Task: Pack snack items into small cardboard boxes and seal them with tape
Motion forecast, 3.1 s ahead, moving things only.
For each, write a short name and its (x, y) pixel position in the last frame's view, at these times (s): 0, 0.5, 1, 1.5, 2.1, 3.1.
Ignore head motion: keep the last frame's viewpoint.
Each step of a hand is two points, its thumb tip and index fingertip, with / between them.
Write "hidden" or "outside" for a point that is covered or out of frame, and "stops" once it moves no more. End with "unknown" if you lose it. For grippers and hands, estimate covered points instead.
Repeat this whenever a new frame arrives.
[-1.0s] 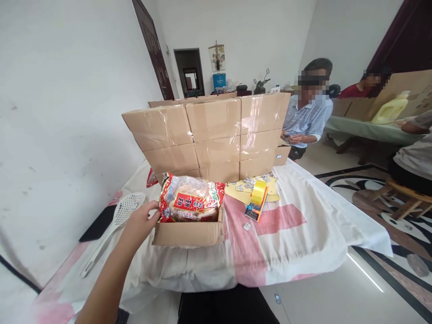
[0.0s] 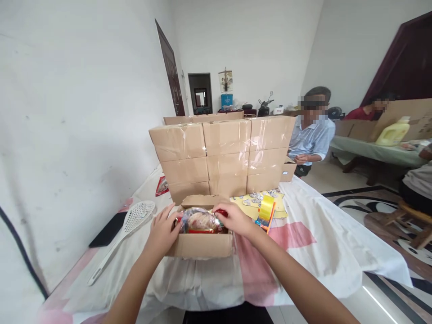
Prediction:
small cardboard box: (201, 236) (201, 236) (201, 236) (203, 239) (209, 231) (212, 221)
left hand: (179, 220)/(182, 218) (197, 226)/(199, 220) (170, 211)/(171, 205) (172, 266)/(173, 235) (204, 236)/(204, 224) (218, 227)/(213, 211)
right hand: (218, 212)/(212, 212) (213, 224)/(211, 229) (226, 205)/(223, 198) (228, 208)/(218, 217) (227, 210)/(221, 218) (261, 211)/(263, 213)

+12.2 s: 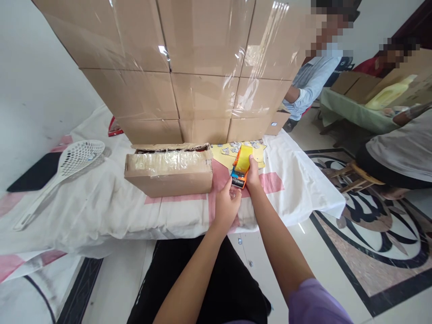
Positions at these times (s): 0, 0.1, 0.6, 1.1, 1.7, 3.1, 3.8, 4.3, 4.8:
left hand: (239, 191)/(233, 176) (238, 190)/(234, 177) (237, 188)/(238, 178) (232, 187)/(233, 178) (233, 188)/(236, 183) (231, 187)/(226, 184) stops

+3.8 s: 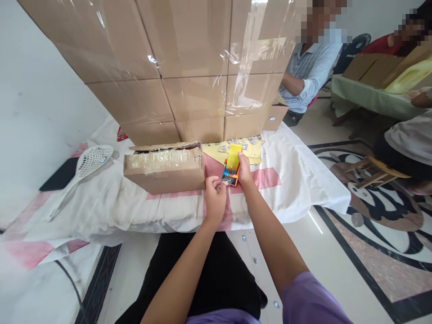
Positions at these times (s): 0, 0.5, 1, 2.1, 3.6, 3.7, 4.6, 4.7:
strip of clear tape: hidden hidden hidden (222, 186) (225, 195) (226, 195) (239, 227) (229, 228)
left hand: (224, 182)/(219, 179) (228, 183)/(222, 179) (229, 183)/(221, 179) (223, 194)/(216, 196) (224, 204)/(215, 214) (224, 206)/(215, 216) (230, 251)/(223, 267) (223, 257)/(213, 277)

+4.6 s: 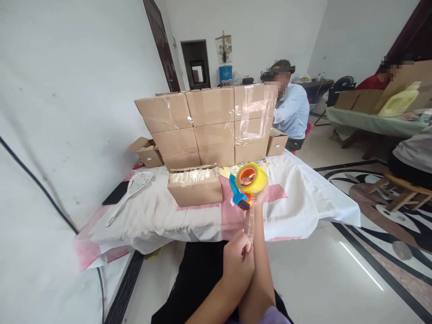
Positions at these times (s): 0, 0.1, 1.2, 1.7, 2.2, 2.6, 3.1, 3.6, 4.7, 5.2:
tape dispenser with yellow roll: (246, 183) (247, 183) (218, 195) (234, 192) (233, 189) (232, 187) (237, 181) (238, 179) (224, 183) (197, 198)
strip of clear tape: (250, 223) (243, 225) (209, 227) (225, 230) (217, 235) (213, 220) (209, 211) (199, 216) (192, 218) (176, 234)
left hand: (245, 244)/(240, 254) (240, 245)/(233, 259) (204, 224)/(206, 230) (157, 224)/(152, 217) (220, 243)/(221, 229) (206, 226)/(208, 215) (198, 222)/(198, 228) (188, 218)/(190, 225) (182, 217)/(184, 223) (175, 233)/(178, 235)

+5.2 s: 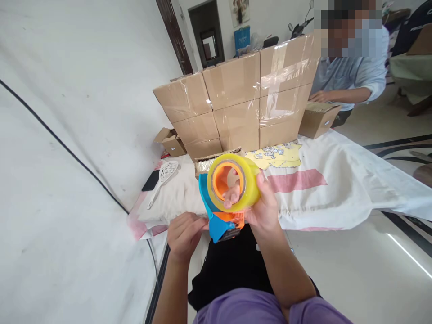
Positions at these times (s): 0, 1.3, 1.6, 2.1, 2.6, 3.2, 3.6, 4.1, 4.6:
tape dispenser with yellow roll: (228, 192) (282, 166) (275, 170) stops
strip of clear tape: (210, 227) (176, 219) (175, 218) (192, 217) (191, 222) (190, 225) (196, 223) (210, 209) (216, 202)
small white square tag: (260, 247) (260, 247) (260, 247) (259, 249) (268, 204) hidden hidden hidden hidden
left hand: (208, 223)/(210, 224) (165, 212)/(167, 213) (163, 210)/(164, 211) (186, 212)/(186, 215) (186, 216)/(186, 218) (187, 221)/(188, 226) (193, 220)/(194, 227) (201, 209)/(204, 212) (203, 221)/(206, 218)
right hand: (259, 171)/(239, 186) (285, 153)/(278, 158) (276, 155)/(277, 160) (259, 252)/(257, 250) (261, 205)/(268, 210) (258, 164)/(255, 159) (258, 163)/(255, 159) (213, 208)/(213, 204) (225, 191)/(223, 195)

